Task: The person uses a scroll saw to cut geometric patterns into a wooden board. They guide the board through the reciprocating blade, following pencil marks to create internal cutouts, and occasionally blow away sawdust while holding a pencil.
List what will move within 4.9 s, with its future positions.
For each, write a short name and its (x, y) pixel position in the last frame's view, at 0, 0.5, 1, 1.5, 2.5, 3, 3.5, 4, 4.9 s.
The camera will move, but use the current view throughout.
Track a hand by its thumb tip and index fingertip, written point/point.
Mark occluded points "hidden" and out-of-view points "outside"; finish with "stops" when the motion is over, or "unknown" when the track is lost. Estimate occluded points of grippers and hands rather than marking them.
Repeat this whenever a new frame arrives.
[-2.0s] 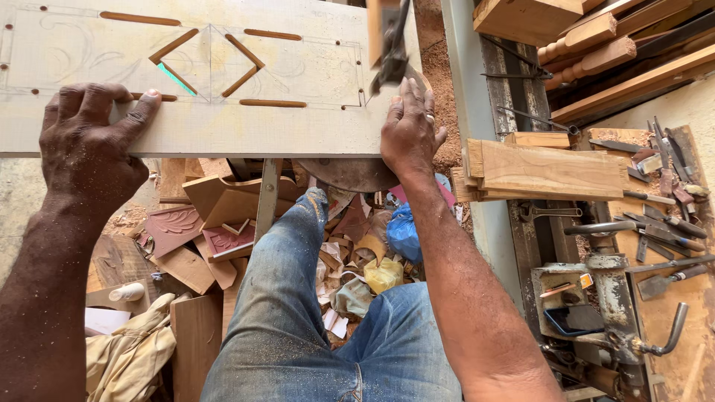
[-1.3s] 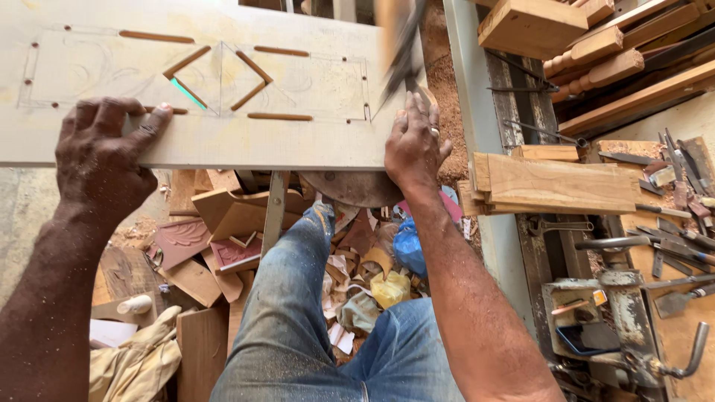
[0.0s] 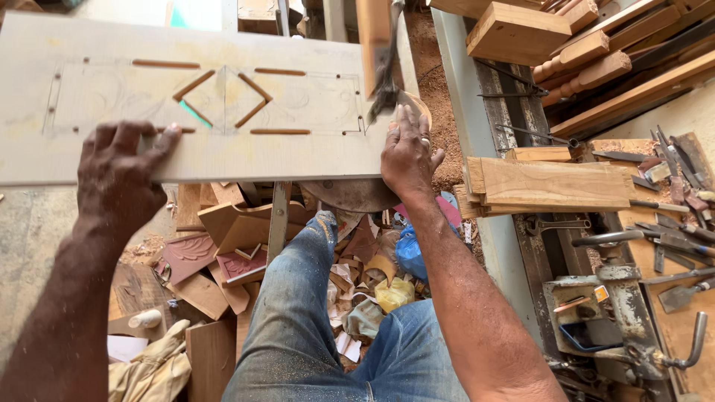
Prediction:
pale wooden board with cutouts: (221, 100) (222, 136) (221, 136) (221, 147) (222, 171) (233, 227) (317, 270) (329, 273) (336, 272)
left hand: (159, 171)/(172, 132) (168, 225)/(184, 176) (167, 224)/(183, 177) (180, 243)/(184, 197) (101, 121)/(82, 137) (111, 239)/(99, 264) (213, 369)/(234, 370) (229, 382)/(246, 384) (240, 382)/(251, 380)
right hand: (393, 126)/(405, 106) (395, 120)/(398, 101) (394, 119)/(398, 100) (396, 120)/(401, 106) (396, 116)/(396, 106) (390, 107)/(400, 95) (374, 100)/(395, 87) (376, 101)/(392, 87) (376, 94)/(392, 98)

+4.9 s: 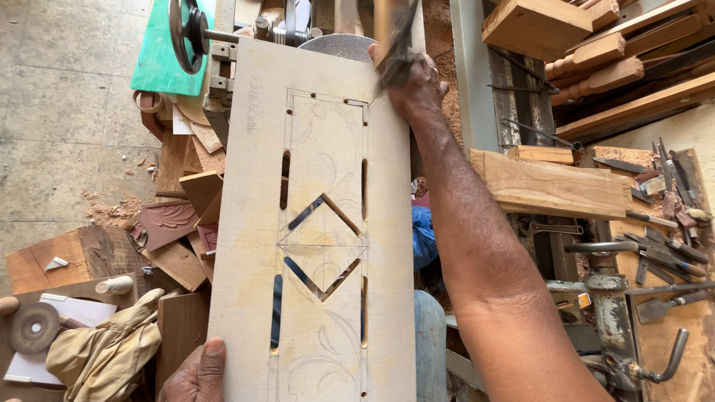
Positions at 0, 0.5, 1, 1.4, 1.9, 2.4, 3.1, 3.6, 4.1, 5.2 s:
pale wooden board with cutouts: (320, 237) (320, 237) (325, 236) (319, 236) (316, 233) (313, 232) (320, 236) (323, 238) (340, 241) (364, 236)
left hand: (213, 339)/(226, 339) (217, 338)/(232, 337) (223, 337)/(236, 335) (219, 337)/(235, 333) (211, 331)/(226, 328) (212, 331)/(220, 333) (234, 340)/(244, 336) (251, 345)/(258, 342) (301, 351)/(303, 348) (313, 325)/(299, 314)
right hand: (375, 49)/(394, 58) (380, 44)/(391, 41) (374, 49)/(386, 70) (374, 65)/(389, 51) (380, 71)/(389, 58) (379, 72)/(390, 58) (362, 38)/(370, 36) (351, 32)/(368, 35) (343, 31)/(369, 37) (336, 27)/(360, 22)

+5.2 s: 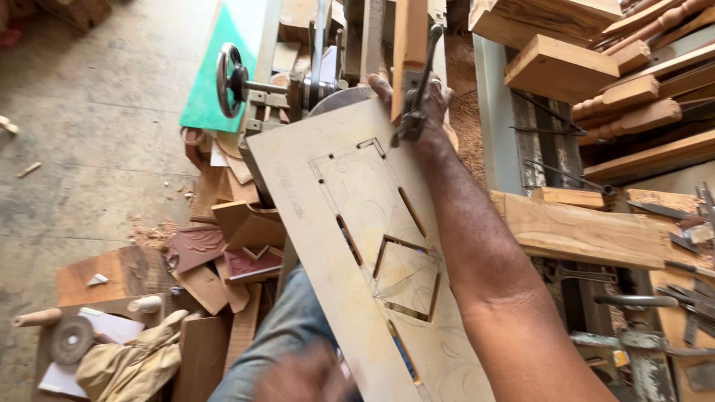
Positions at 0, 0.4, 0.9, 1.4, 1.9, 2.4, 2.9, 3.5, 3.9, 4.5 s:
pale wooden board with cutouts: (391, 262) (387, 229) (400, 163) (379, 238) (387, 248) (373, 246) (389, 243) (391, 245) (389, 247) (392, 254)
left hand: (340, 346)/(327, 334) (386, 143)/(385, 121) (393, 120)/(388, 111) (335, 126)/(339, 122) (376, 112)/(380, 115) (379, 110)/(379, 112) (374, 111)/(376, 116) (364, 124)/(371, 120) (251, 69)/(246, 47) (314, 114)/(327, 101)
right hand: (376, 69)/(397, 63) (339, 65)/(359, 62) (265, 74)/(263, 79) (430, 162)/(400, 158) (466, 191)/(433, 182) (470, 189)/(437, 173) (585, 275)/(531, 253) (472, 277)/(456, 301) (481, 278)/(463, 299) (477, 285)/(452, 308)

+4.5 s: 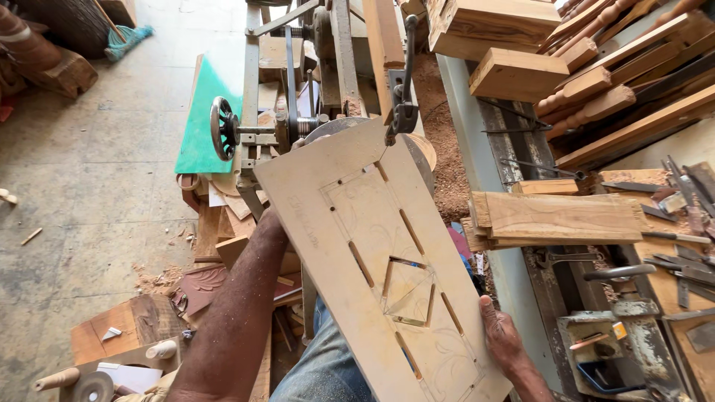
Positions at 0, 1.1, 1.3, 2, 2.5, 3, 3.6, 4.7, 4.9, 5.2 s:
pale wooden board with cutouts: (400, 279) (408, 287) (408, 287) (408, 287) (408, 287) (408, 287) (406, 280) (416, 286) (411, 290) (409, 294)
wooden saw arm with metal blade clamp: (391, 65) (391, 65) (391, 65) (395, 49) (400, 33) (488, 102) (423, 38) stops
left hand: (311, 163)/(321, 149) (227, 339)/(203, 318) (206, 303)/(188, 285) (356, 186)/(348, 161) (402, 126)/(401, 128) (325, 154)/(313, 135) (295, 255)/(320, 232) (251, 143)/(255, 129) (329, 134)/(331, 117) (374, 152)/(377, 147)
right hand: (484, 298)/(465, 323) (535, 309)/(513, 326) (579, 208)/(557, 202) unknown

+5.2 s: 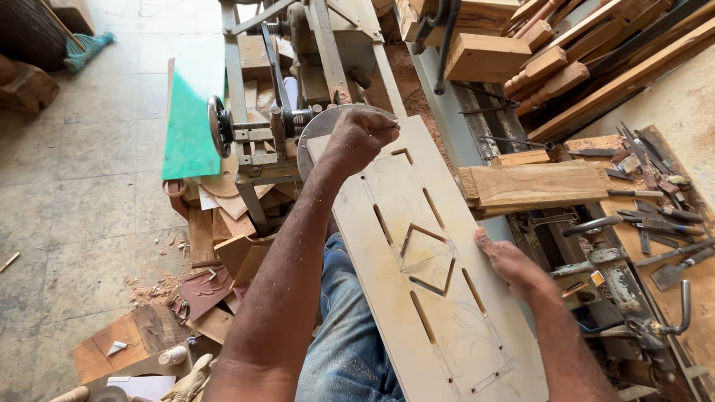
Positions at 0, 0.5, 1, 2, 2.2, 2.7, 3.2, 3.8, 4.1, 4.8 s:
pale wooden board with cutouts: (428, 262) (427, 260) (427, 260) (427, 260) (427, 260) (428, 264) (442, 249) (489, 187) (474, 132) (462, 126)
wooden saw arm with metal blade clamp: (430, 25) (428, 46) (377, 36) (384, 47) (388, 49) (392, 70) (404, 93) stops
thin scroll saw blade: (393, 126) (385, 119) hidden hidden hidden hidden (395, 142) stops
left hand: (397, 134)/(398, 128) (402, 129)/(397, 83) (385, 144)/(388, 137) (388, 148)/(383, 144) (378, 154)/(379, 148) (362, 136)/(359, 133) (352, 130)/(349, 132) (373, 155)/(375, 131) (376, 158)/(360, 135) (373, 164)/(348, 143)
right hand: (481, 233)/(475, 255) (389, 22)/(414, 8) (356, 93)/(372, 72) (388, 144)/(398, 130) (407, 177)/(412, 151) (420, 92)/(417, 104) (366, 290)/(347, 274) (469, 257)/(473, 239) (435, 199)/(425, 198) (517, 151)/(492, 143)

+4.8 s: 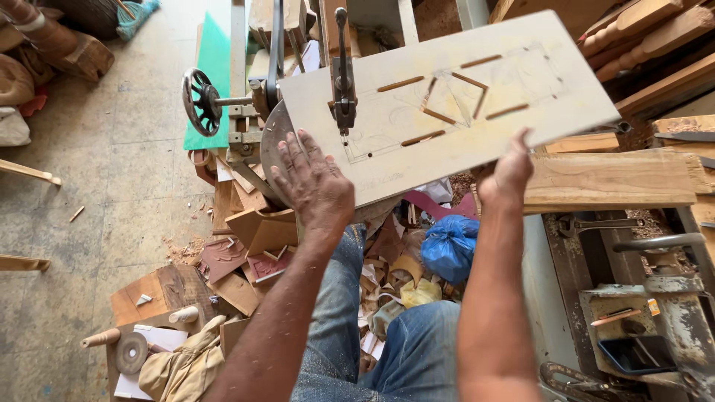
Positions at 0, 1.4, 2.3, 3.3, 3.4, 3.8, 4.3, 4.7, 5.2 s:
pale wooden board with cutouts: (447, 103) (447, 108) (450, 123) (456, 130) (454, 129) (454, 127) (455, 122) stops
left hand: (329, 157)/(299, 131) (323, 149)/(298, 121) (324, 143)/(308, 111) (327, 136)/(313, 106) (326, 135)/(313, 104) stops
right hand: (534, 132)/(504, 120) (522, 137)/(499, 132) (521, 164)/(500, 160) (519, 171)/(500, 167) (518, 172)/(498, 168) (518, 170)/(497, 166) (524, 161)/(503, 159) stops

